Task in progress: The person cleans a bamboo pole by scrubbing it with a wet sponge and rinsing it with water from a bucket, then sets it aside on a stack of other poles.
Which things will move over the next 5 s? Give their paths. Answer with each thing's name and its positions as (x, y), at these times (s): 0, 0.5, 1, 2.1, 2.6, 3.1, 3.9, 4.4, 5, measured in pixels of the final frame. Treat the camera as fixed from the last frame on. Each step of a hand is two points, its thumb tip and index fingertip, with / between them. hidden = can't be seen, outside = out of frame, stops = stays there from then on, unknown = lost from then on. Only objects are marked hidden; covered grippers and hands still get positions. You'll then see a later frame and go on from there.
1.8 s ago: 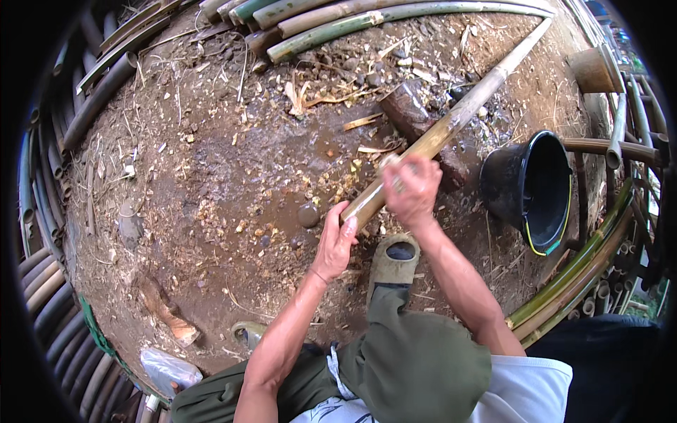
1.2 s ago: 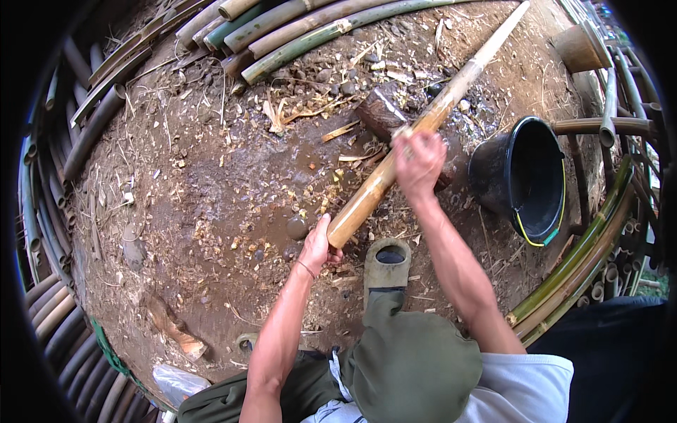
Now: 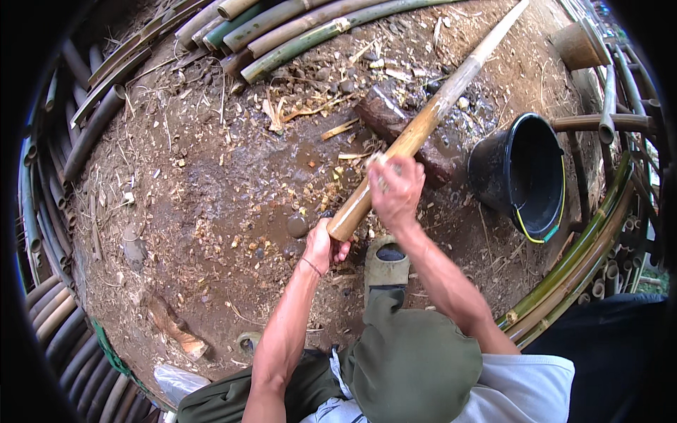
long tan bamboo pole: (434, 112) (447, 92) (416, 134) (419, 134) (408, 143) (403, 152) (402, 143) (399, 147) (397, 148)
small pale scrubbing sponge: (379, 165) (401, 128) (441, 89) (456, 96) (448, 96) (441, 112) (390, 154) (333, 206) (338, 220)
left hand: (324, 218)/(347, 231) (375, 213)/(356, 182) (303, 292)/(291, 265) (299, 271)/(292, 250) (300, 270)/(292, 239) (306, 267)/(295, 243) (297, 273)/(297, 252) (314, 264)/(301, 227) (327, 273)/(323, 251)
right hand: (365, 179)/(369, 173) (397, 130)/(402, 129) (433, 90)/(437, 92) (443, 91)/(447, 94) (437, 96)/(441, 97) (422, 110)/(424, 114) (385, 139)/(388, 139) (334, 202)/(335, 197) (342, 210)/(344, 206)

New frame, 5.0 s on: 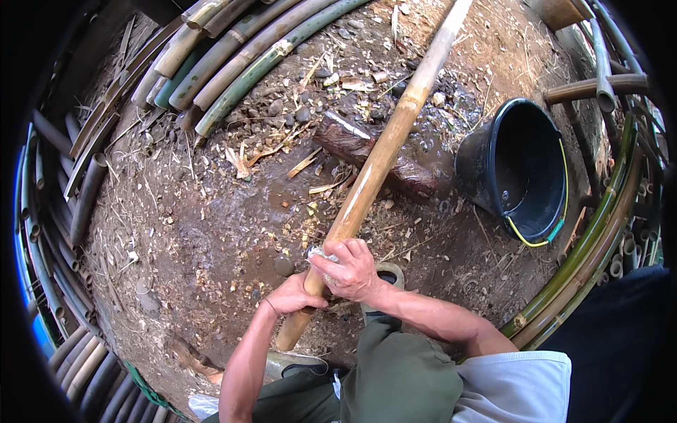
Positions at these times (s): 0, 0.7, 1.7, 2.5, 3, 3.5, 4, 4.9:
long tan bamboo pole: (379, 164) (366, 184) (370, 173) (316, 240) (305, 246) (320, 230) (310, 246) (307, 255)
small pale scrubbing sponge: (320, 257) (372, 158) (341, 218) (482, 192) (464, 164) (442, 133) (410, 154) (354, 192)
left hand: (323, 303)/(318, 281) (319, 308)/(309, 283) (311, 318)/(309, 295) (253, 351)/(248, 329) (232, 342)/(210, 316) (249, 329)/(236, 309) (248, 327)/(239, 314) (263, 334)/(261, 317)
right hand: (322, 247)/(325, 243) (367, 162)/(370, 160) (336, 213)/(341, 210) (494, 161)/(483, 149) (497, 166)/(493, 159) (441, 135)/(431, 116) (269, 290)/(260, 279) (339, 190)/(337, 186)

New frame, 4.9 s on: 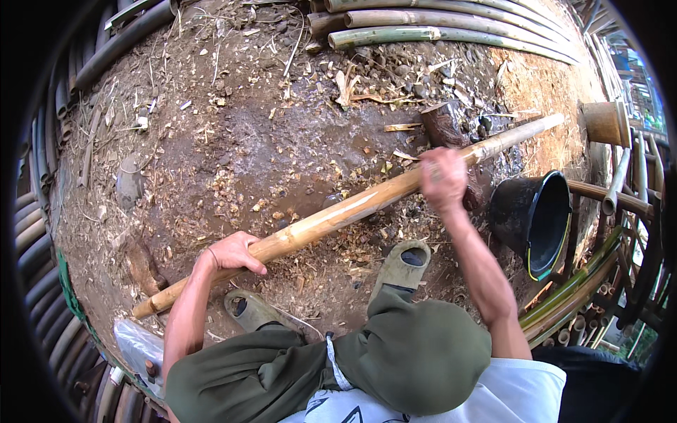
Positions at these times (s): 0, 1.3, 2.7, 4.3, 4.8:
long tan bamboo pole: (349, 209) (372, 200) (361, 202) (354, 205) (339, 208)
small pale scrubbing sponge: (434, 172) (322, 233) (301, 235) (404, 181) (410, 178)
left hand: (264, 275)/(262, 256) (242, 275)/(240, 250) (258, 275)/(251, 249) (252, 269)/(251, 256) (254, 256)/(247, 237)
right hand: (421, 165)/(421, 161) (325, 212)/(326, 207) (312, 219)/(315, 209) (402, 172)/(404, 171) (405, 165)/(408, 162)

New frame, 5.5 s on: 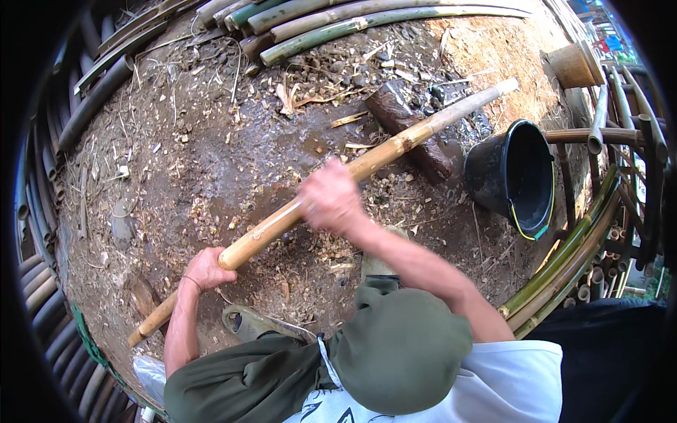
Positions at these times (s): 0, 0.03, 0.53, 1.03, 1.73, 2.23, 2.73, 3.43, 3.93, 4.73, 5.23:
long tan bamboo pole: (307, 204) (329, 188) (311, 198) (319, 193) (307, 210) (321, 205) (300, 221) (290, 231) (284, 238) (296, 231) (302, 226)
small pale scrubbing sponge: (306, 203) (287, 217) (325, 185) (438, 108) (438, 119) (438, 127) (393, 161) (425, 133) (350, 203) (395, 151) (416, 132)
left hand: (232, 274)/(227, 259) (231, 272)/(227, 253) (244, 255)/(233, 244) (234, 262)/(223, 246) (267, 259)/(251, 211) (281, 247)/(270, 229) (281, 249)/(271, 232) (254, 275)/(245, 242) (261, 271)/(250, 254) (262, 268)/(252, 252) (263, 266)/(253, 248)
right hand: (309, 188)/(312, 181) (292, 204)/(295, 195) (322, 173)/(329, 171) (431, 104)/(438, 107) (489, 183)/(484, 174) (437, 123)/(437, 116) (385, 151)/(384, 143) (409, 133)/(410, 129) (339, 189)/(335, 178) (377, 153)/(375, 148) (405, 134)/(404, 129)

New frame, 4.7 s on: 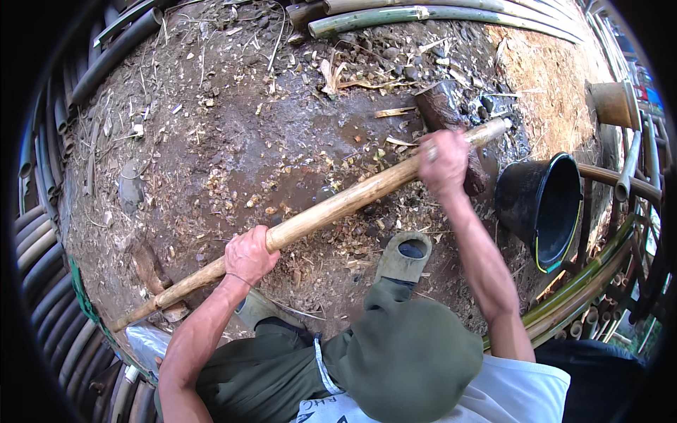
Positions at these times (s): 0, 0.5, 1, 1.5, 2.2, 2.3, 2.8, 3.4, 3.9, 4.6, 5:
long tan bamboo pole: (313, 218) (320, 214) (322, 211) (305, 221) (298, 216) (300, 213) (299, 211) (316, 200) (307, 196) (305, 198) (292, 209)
small pale scrubbing sponge: (431, 153) (455, 137) (463, 142) (385, 193) (454, 141) (434, 147) (450, 148) (462, 140) (546, 202) (459, 144) (413, 160)
left hand: (272, 252)/(264, 235) (273, 251)/(265, 230) (270, 263)/(271, 253) (268, 256)/(259, 230) (267, 248)/(259, 233) (265, 247)/(257, 232) (234, 266)/(236, 256) (293, 226)/(282, 205) (261, 241)/(251, 202) (298, 222)/(291, 207) (302, 229)/(286, 204)
right hand: (411, 151)/(411, 147) (443, 137)/(442, 132) (442, 139)/(441, 134) (378, 174)/(378, 166) (436, 137)/(436, 134) (417, 142)/(418, 140) (430, 142)/(432, 138) (459, 129)/(459, 129) (549, 175)/(547, 182) (440, 144)/(443, 137) (405, 150)/(410, 140)

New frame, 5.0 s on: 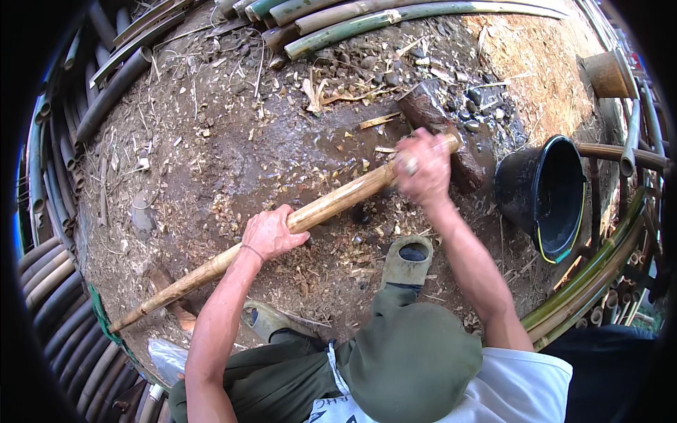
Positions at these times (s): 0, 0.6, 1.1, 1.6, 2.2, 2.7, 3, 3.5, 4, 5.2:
long tan bamboo pole: (296, 222) (289, 231) (291, 227) (295, 218) (318, 207) (315, 222) (322, 217) (314, 227) (316, 227) (313, 215)
small pale scrubbing sponge: (409, 165) (339, 213) (308, 228) (374, 179) (380, 176) (430, 159) (297, 244) (402, 166) (412, 156) (472, 124)
left hand: (307, 241)/(291, 218) (270, 254)/(257, 239) (273, 248)/(263, 233) (266, 257)/(261, 240) (296, 238)/(287, 222) (280, 266)/(278, 259) (286, 260)/(276, 247) (290, 256)/(279, 243) (298, 251)/(288, 233) (287, 256)/(277, 240)
right hand: (401, 156)/(405, 145) (340, 199)/(335, 188) (316, 214)/(309, 202) (372, 168)/(376, 161) (374, 168)/(377, 163) (420, 148)/(421, 142) (310, 227)/(310, 222) (388, 167)/(390, 163) (400, 158)/(404, 155) (469, 112)/(466, 116)

